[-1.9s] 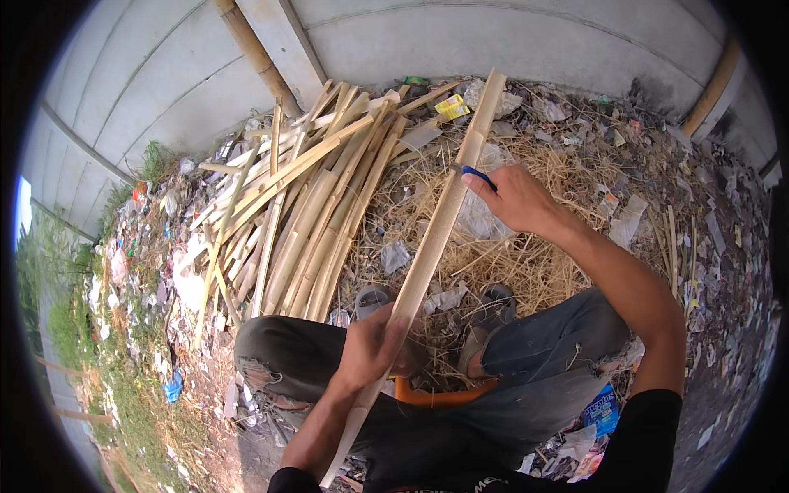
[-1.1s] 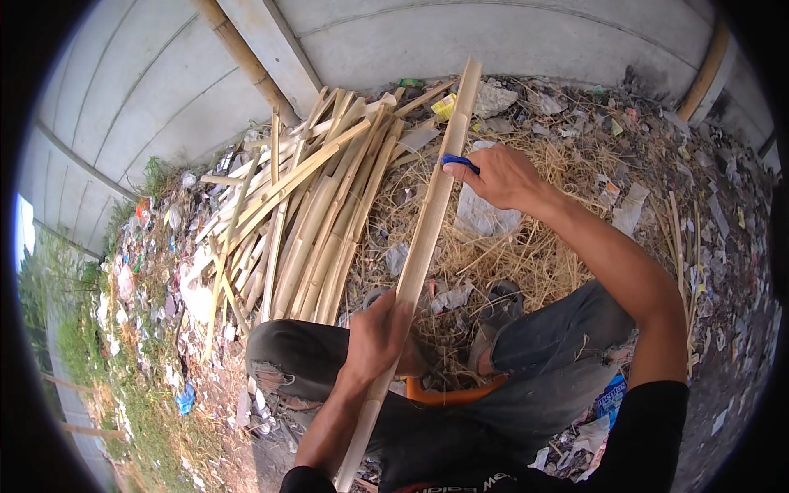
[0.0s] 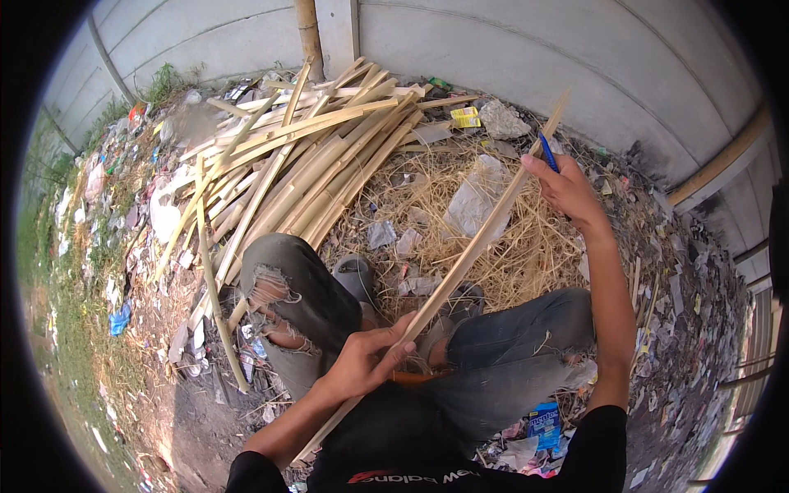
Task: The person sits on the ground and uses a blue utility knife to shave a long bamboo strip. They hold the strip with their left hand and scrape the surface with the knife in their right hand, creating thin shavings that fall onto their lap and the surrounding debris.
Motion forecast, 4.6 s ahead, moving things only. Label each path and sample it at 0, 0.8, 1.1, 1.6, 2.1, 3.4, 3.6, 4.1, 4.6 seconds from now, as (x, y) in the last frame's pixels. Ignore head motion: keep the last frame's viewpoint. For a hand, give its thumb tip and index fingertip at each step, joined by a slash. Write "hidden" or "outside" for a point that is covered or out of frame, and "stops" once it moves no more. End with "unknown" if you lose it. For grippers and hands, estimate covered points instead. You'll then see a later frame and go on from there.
long split bamboo strip: (454, 277) (507, 348) (514, 314) (496, 285) (522, 317) (337, 330) (331, 340) (339, 334) (355, 302)
blue utility knife: (549, 154) (604, 300) (527, 338) (488, 313) (545, 316) (357, 325) (409, 275) (536, 198) (432, 253)
left hand: (407, 347)/(412, 316) (388, 422)/(401, 398) (391, 409)/(401, 385) (408, 377)/(409, 355) (431, 399)/(432, 364) (303, 371)/(298, 372) (267, 403)/(267, 394) (275, 413)/(275, 414) (312, 344)/(305, 345)
right hand: (523, 159)/(533, 180) (572, 307)/(573, 270) (494, 340)/(502, 312) (465, 312)/(464, 298) (528, 308)/(515, 299) (345, 325)/(368, 340) (398, 271)/(413, 288) (531, 195)/(538, 227) (424, 255)/(429, 262)

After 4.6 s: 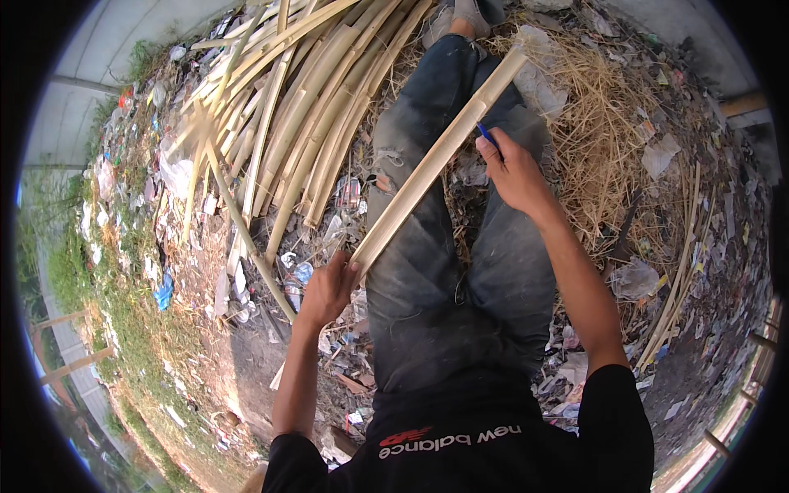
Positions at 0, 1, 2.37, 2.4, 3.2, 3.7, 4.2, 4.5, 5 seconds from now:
long split bamboo strip: (401, 206) (400, 215) (411, 217) (411, 217) (411, 214) (409, 214) (395, 105) (369, 1) (402, 228)
blue utility knife: (488, 137) (441, 186) (433, 216) (433, 216) (442, 207) (403, 207) (465, 188) (480, 140) (522, 187)
left hand: (356, 265)/(349, 266) (329, 330)/(317, 297) (351, 313)/(345, 279) (351, 312)/(345, 279) (354, 312)/(341, 281) (353, 312)/(340, 286) (376, 261)/(350, 236) (441, 196)/(413, 141) (360, 264)/(341, 214)
right hand: (479, 140)/(485, 147) (434, 190)/(432, 167) (425, 220)/(430, 211) (425, 220)/(430, 211) (426, 212)/(429, 199) (401, 214)/(413, 207) (416, 206)/(447, 168) (436, 153)/(457, 144) (518, 207)/(522, 191)

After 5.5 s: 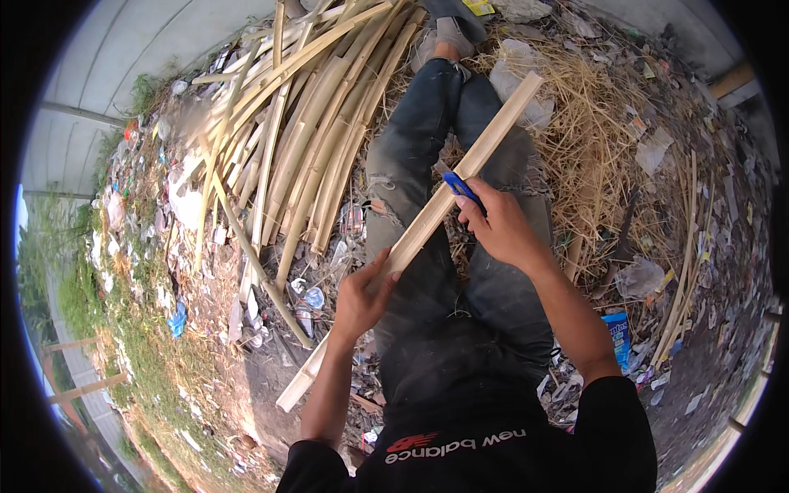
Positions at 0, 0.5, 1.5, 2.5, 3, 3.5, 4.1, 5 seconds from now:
long split bamboo strip: (415, 235) (394, 241) (394, 243) (387, 233) (387, 237) (387, 238) (392, 231) (393, 235)
blue utility knife: (462, 190) (411, 269) (406, 272) (428, 221) (405, 260) (420, 202) (407, 254) (419, 195)
left hand: (397, 277)/(385, 252) (389, 272)/(372, 251) (380, 279)/(385, 273) (380, 268)/(370, 250) (382, 264)/(375, 249) (382, 264)/(375, 272) (379, 271)/(371, 252) (381, 283)/(364, 248)
right hand: (459, 199)/(460, 195) (406, 277)/(430, 278) (402, 282)/(431, 281) (419, 228)/(449, 238) (396, 269)/(429, 271) (409, 207)/(437, 217) (399, 261)/(433, 257) (402, 208)/(421, 216)

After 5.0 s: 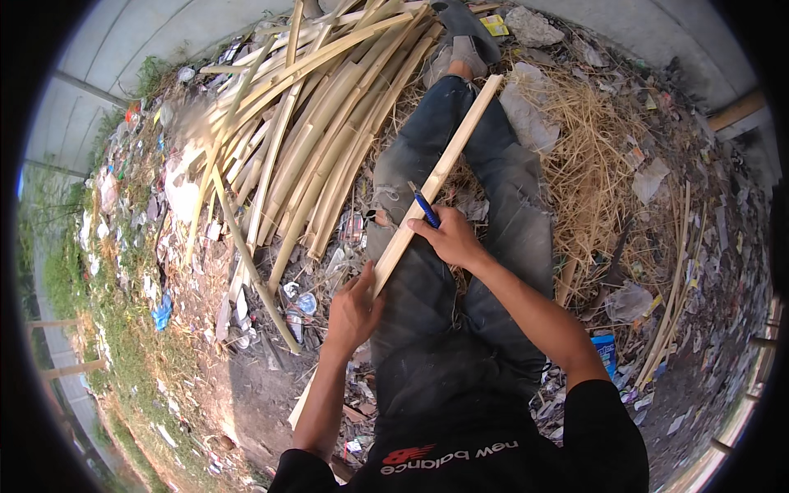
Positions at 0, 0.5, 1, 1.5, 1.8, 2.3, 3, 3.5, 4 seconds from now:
long split bamboo strip: (397, 246) (403, 233) (400, 227) (402, 229) (402, 227) (404, 224) (400, 236) (403, 238) (395, 248)
blue utility knife: (427, 210) (463, 167) (461, 180) (422, 224) (458, 166) (435, 199) (437, 208) (405, 262) (405, 259)
left hand: (381, 294)/(367, 258) (337, 340)/(325, 315) (335, 336)/(330, 320) (348, 324)/(345, 310) (350, 317)/(348, 305) (355, 313)/(354, 299) (379, 287)/(374, 284) (387, 284)/(379, 281) (368, 315)/(360, 317)
right hand: (409, 221)/(426, 230) (453, 175)/(459, 182) (448, 182)/(462, 198) (417, 215)/(438, 228) (447, 171)/(460, 193) (429, 192)/(447, 212) (424, 211)/(441, 230) (395, 261)/(413, 279) (390, 264)/(408, 278)

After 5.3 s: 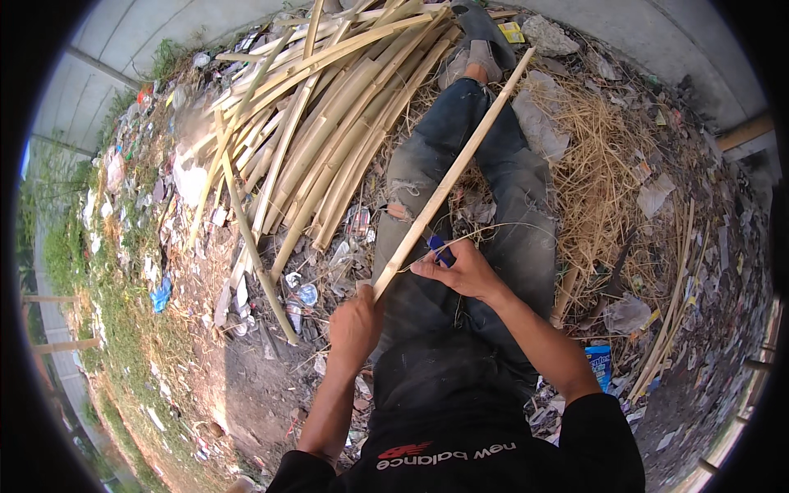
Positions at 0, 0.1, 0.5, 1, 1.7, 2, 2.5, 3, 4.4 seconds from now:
long split bamboo strip: (407, 244) (406, 246) (406, 240) (409, 235) (412, 235) (410, 237) (411, 239) (418, 238) (419, 227)
blue utility knife: (440, 250) (425, 254) (543, 213) (463, 190) (462, 189) (436, 226) (418, 259) (466, 201) (430, 253)
left hand: (378, 299)/(367, 301) (378, 298)/(367, 299) (376, 295)/(364, 299) (376, 293)/(364, 298) (379, 293)/(369, 297) (382, 291)/(374, 295) (382, 292)/(371, 295) (391, 285)/(366, 300) (396, 288)/(369, 302)
right hand: (416, 269)/(430, 266) (400, 268)/(410, 269) (545, 186)/(529, 195) (452, 189)/(465, 209) (439, 198)/(454, 218) (416, 235)/(437, 253) (402, 259)/(431, 282) (455, 200)/(466, 213) (421, 250)/(439, 264)

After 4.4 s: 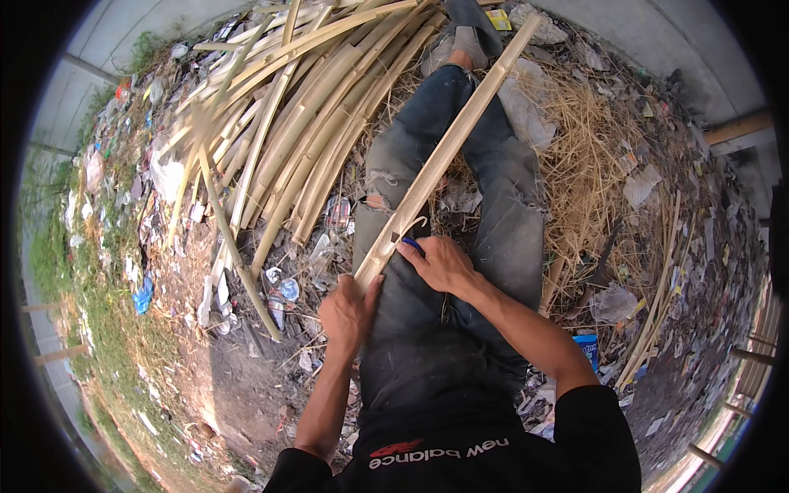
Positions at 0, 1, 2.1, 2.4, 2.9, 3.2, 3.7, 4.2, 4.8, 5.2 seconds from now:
long split bamboo strip: (402, 219) (399, 226) (399, 238) (398, 235) (392, 233) (392, 230) (388, 241) (390, 233) (398, 240) (397, 242)
blue utility knife: (413, 246) (461, 236) (418, 293) (416, 290) (405, 286) (397, 276) (402, 297) (389, 284) (399, 303) (390, 299)
left hand: (379, 283)/(352, 298) (376, 274)/(354, 275) (369, 275)/(357, 280) (379, 274)/(368, 277) (380, 274)/(359, 281) (383, 265)/(359, 280) (384, 295)/(358, 292) (383, 285)/(355, 289) (377, 300)/(347, 279) (379, 297)/(357, 284)
right hand: (404, 243)/(423, 257) (462, 247)/(475, 234) (398, 283)/(409, 301) (398, 282)/(411, 302) (389, 279)/(406, 299) (390, 271)/(400, 297) (385, 290)/(405, 307) (383, 282)/(395, 307) (379, 293)/(402, 312) (378, 291)/(399, 313)

